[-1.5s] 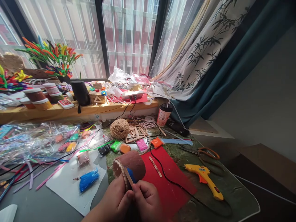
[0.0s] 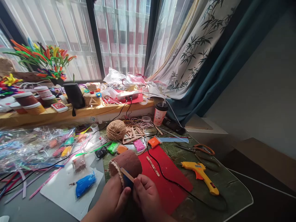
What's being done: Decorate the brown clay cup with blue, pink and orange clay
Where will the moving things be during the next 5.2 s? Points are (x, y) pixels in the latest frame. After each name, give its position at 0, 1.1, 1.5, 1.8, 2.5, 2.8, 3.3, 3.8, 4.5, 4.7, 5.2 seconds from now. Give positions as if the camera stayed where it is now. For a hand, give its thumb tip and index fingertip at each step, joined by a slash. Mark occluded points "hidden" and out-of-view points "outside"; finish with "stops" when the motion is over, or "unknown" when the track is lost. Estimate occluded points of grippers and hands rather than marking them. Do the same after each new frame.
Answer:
brown clay cup: (126, 168) (125, 169) (125, 169) (122, 168) (120, 166) (121, 167) (123, 167) (125, 167) (135, 201) (132, 199) (131, 195)
wooden craft stick: (128, 176) (129, 176) (134, 171) (126, 178) (126, 176) (127, 176) (131, 177) (146, 164) (135, 164) (138, 157) (135, 156)
left hand: (130, 187)/(130, 188) (132, 190)/(132, 188) (128, 185)/(130, 185) (120, 185)/(127, 182) (115, 178)/(120, 165) (121, 184)/(127, 173) (121, 178)/(124, 168) (127, 175)/(126, 172) (127, 193)/(119, 198) (117, 179)/(121, 185) (125, 183)/(121, 186)
right hand: (137, 177)/(138, 191) (135, 178)/(138, 197) (140, 177)/(140, 197) (131, 183)/(134, 198) (131, 180)/(134, 195) (133, 179)/(135, 196) (137, 180)/(138, 199) (148, 172)/(142, 181) (139, 164)/(140, 176) (141, 160)/(140, 171) (139, 161)/(136, 173)

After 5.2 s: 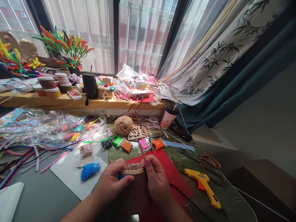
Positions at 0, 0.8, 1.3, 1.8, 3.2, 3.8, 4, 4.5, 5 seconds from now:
brown clay cup: (134, 188) (140, 178) (131, 163) (132, 166) (141, 165) (139, 167) stops
wooden craft stick: (142, 153) (157, 148) (143, 156) (137, 163) (151, 148) (155, 143) (156, 140) (129, 187) (122, 193)
bag of blue clay: (90, 170) (90, 170) (90, 170) (90, 170) (90, 170) (93, 165) (93, 167) (111, 181) (109, 194)
left hand: (132, 175)/(125, 178) (136, 204)/(132, 153) (128, 168)/(127, 148) (128, 172)/(129, 150) (135, 180)/(142, 170) (101, 164)/(97, 152) (100, 165)/(97, 156) (117, 186)/(119, 169) (120, 200)/(123, 180)
right hand: (147, 158)/(142, 169) (159, 150)/(153, 159) (150, 156)/(149, 167) (142, 163)/(149, 173) (158, 151)/(153, 159) (161, 147)/(156, 148) (161, 147)/(156, 147) (140, 196)/(130, 188) (131, 199)/(121, 195)

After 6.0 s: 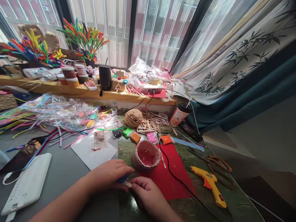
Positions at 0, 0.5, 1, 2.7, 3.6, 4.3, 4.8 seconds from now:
brown clay cup: (147, 157) (147, 157) (147, 157) (132, 144) (130, 144) (132, 147) (133, 146)
wooden craft stick: (129, 184) (128, 180) (133, 181) hidden (143, 156) stops
bag of blue clay: (122, 178) (121, 170) (107, 149) (105, 149) stops
left hand: (131, 193)/(135, 174) (127, 188)/(131, 159) (116, 149)/(115, 140) (123, 136)/(129, 134) (127, 139)/(122, 131) (132, 145)/(123, 132) (133, 146)/(124, 132)
right hand: (128, 183)/(127, 191) (132, 181)/(131, 184) (138, 182)/(134, 185) unknown

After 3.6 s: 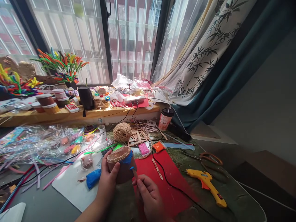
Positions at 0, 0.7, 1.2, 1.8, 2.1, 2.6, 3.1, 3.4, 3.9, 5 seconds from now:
brown clay cup: (121, 165) (124, 167) (124, 167) (126, 170) (127, 172) (129, 178) (125, 170) (127, 174) (130, 178) (131, 181)
wooden craft stick: (135, 175) (134, 175) (134, 176) (138, 176) (138, 176) (151, 173) (129, 177) (135, 175) (141, 176) (133, 178)
left hand: (117, 160)/(112, 151) (123, 165)/(113, 152) (123, 167)/(113, 152) (123, 167)/(115, 152) (118, 169)/(116, 152) (116, 171)/(122, 153) (117, 165)/(114, 151) (118, 166)/(119, 152) (116, 167)/(122, 152) (119, 169)/(125, 153)
right hand: (138, 179)/(134, 185) (137, 179)/(135, 189) (137, 179)/(135, 190) (141, 173)/(146, 184) (141, 172)/(148, 181) (152, 170)/(162, 177) (135, 177)/(137, 189) (140, 172)/(143, 184) (146, 172)/(149, 183) (136, 174)/(144, 188)

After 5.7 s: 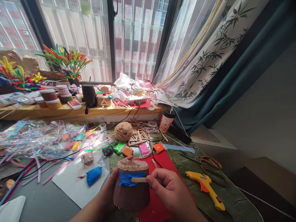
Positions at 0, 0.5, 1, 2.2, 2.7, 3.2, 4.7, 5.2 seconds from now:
brown clay cup: (132, 186) (131, 184) (132, 180) (128, 183) (128, 185) (124, 180) hidden (124, 183)
wooden craft stick: (140, 180) (144, 178) (135, 173) (151, 169) (141, 176) (150, 176) (146, 174) (135, 175)
left hand: (117, 165)/(131, 154) (117, 163)/(132, 154) (120, 164)/(130, 152) (116, 161)/(132, 159) (117, 161)/(134, 160) (114, 159)/(133, 163) unknown
right hand: (145, 173)/(152, 188) (152, 175)/(157, 192) (141, 168)/(147, 184) (158, 165)/(161, 181) (146, 170)/(152, 185) (157, 171)/(160, 186) (152, 170)/(157, 184) (142, 168)/(147, 184)

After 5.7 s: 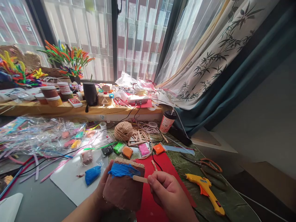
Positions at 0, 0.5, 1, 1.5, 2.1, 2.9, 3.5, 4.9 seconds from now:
brown clay cup: (126, 185) (129, 186) (130, 176) (128, 170) (129, 171) (125, 163) (134, 163) (126, 165)
wooden craft stick: (141, 179) (139, 171) (144, 177) (133, 174) (135, 173) (143, 172) (152, 162) (129, 175)
right hand: (149, 174)/(152, 190) (144, 167)/(148, 183) (150, 175)/(152, 190) (139, 171)/(144, 185) (139, 166)/(146, 180) (146, 173)/(141, 186) (157, 168)/(151, 175) (134, 179)/(133, 193)

